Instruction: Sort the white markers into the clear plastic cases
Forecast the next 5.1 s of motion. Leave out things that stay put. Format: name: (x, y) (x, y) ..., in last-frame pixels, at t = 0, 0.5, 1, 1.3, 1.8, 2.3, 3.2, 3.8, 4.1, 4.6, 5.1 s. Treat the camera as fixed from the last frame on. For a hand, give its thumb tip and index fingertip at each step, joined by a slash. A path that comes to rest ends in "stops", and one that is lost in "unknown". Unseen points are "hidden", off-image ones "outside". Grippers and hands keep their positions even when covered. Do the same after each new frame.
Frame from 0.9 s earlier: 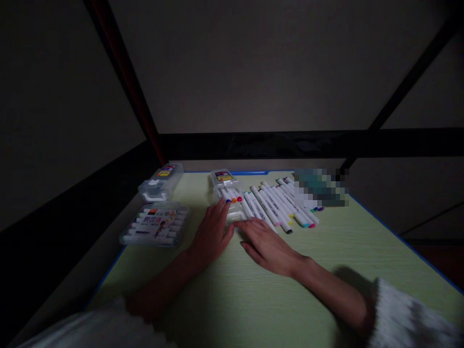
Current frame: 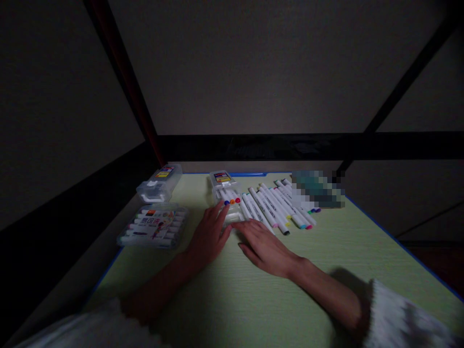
left hand: (229, 226)/(231, 207) (228, 229)/(231, 210) (228, 229)/(230, 212) (226, 228)/(230, 217) (225, 229)/(231, 216) (226, 230)/(232, 219) (227, 231)/(232, 227) stops
right hand: (242, 245)/(228, 228) (242, 243)/(231, 228) (247, 239)/(251, 243) (264, 217)/(267, 224) (286, 215)/(288, 218) (284, 220)/(290, 226) (286, 213)/(289, 216) (283, 208)/(283, 203) (281, 210)/(276, 205) (278, 212)/(272, 208) (280, 212)/(272, 204)

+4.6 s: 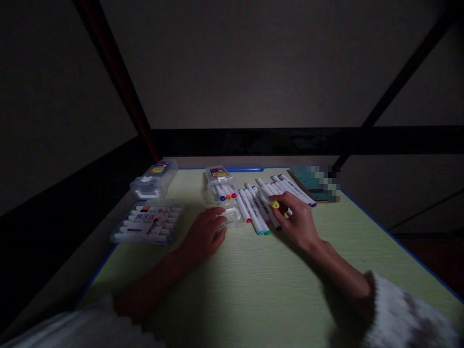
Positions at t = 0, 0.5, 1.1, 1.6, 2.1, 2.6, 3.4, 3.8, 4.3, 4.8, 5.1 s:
white marker with yellow cap: (268, 198) (268, 198) (266, 199) (258, 208) (243, 221) (236, 225) (237, 221) (233, 216) (230, 212) stops
left hand: (223, 228)/(227, 224) (223, 228)/(227, 225) (223, 228)/(227, 225) (227, 235)/(238, 220) (234, 243)/(246, 228) (232, 241)/(246, 228) (228, 234)/(236, 226) (225, 231)/(234, 220) (223, 230)/(232, 217) (222, 228)/(230, 213) (221, 228)/(230, 213)
right hand: (274, 206)/(268, 203) (276, 206)/(268, 199) (277, 209)/(268, 198) (270, 222)/(260, 208) (257, 238)/(241, 226) (249, 246)/(230, 241) (251, 238)/(241, 236) (248, 236)/(237, 227) (248, 237)/(235, 217) (245, 237)/(235, 221) (246, 232)/(235, 221)

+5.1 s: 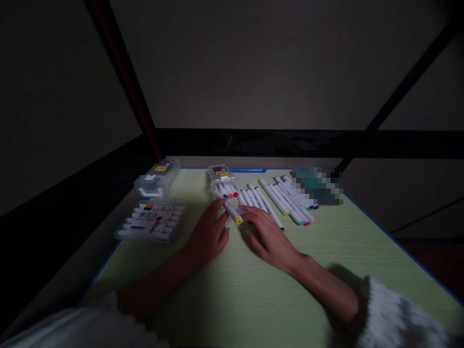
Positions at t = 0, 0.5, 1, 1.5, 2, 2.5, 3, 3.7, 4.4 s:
white marker with yellow cap: (232, 211) (230, 210) (227, 210) (225, 210) (223, 206) (222, 204) (221, 203) (220, 201) (219, 198)
left hand: (224, 228)/(233, 213) (227, 228)/(232, 213) (227, 227)/(231, 212) (226, 226)/(229, 212) (227, 227)/(229, 212) (225, 226)/(226, 222) (223, 223)/(226, 218) stops

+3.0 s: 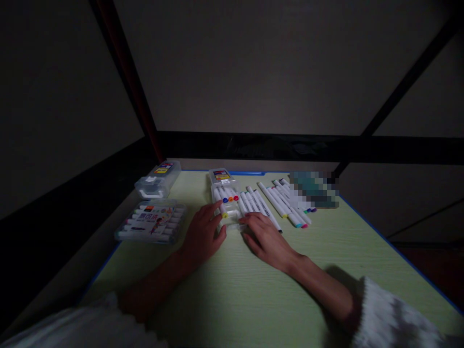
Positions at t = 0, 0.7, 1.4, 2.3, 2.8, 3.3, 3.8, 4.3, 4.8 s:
white marker with yellow cap: (221, 205) (219, 203) (219, 200) (217, 198) (217, 197) stops

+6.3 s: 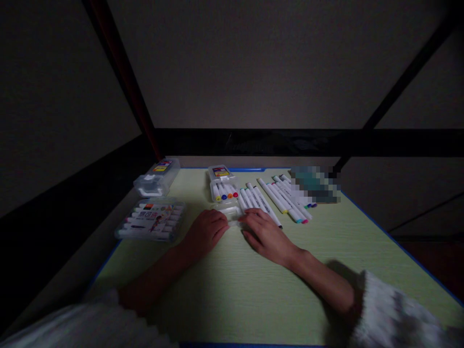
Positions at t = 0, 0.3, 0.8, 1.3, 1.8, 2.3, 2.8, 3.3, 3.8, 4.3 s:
right hand: (246, 232)/(238, 226) (246, 232)/(238, 225) (246, 230)/(238, 224) (249, 227)/(242, 221) (254, 221)/(248, 217) (274, 205)/(267, 197) (296, 198)/(287, 190) (300, 200)/(290, 193) (306, 202)/(293, 194) (306, 202)/(294, 197)

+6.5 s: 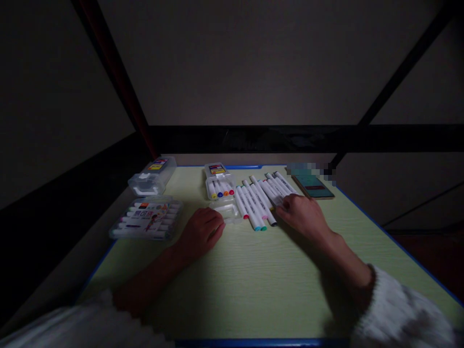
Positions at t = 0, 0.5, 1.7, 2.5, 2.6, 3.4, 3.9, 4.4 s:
white marker with light blue cap: (274, 197) (275, 194) (270, 189) (269, 189) (269, 189) (268, 195) (270, 195) (271, 192)
right hand: (280, 206)/(286, 213) (282, 198)/(283, 196) (275, 196)/(266, 188) (272, 199)/(264, 187) (271, 199)/(264, 188) (272, 202)/(266, 198) (273, 202)/(269, 199) (279, 193)/(285, 188)

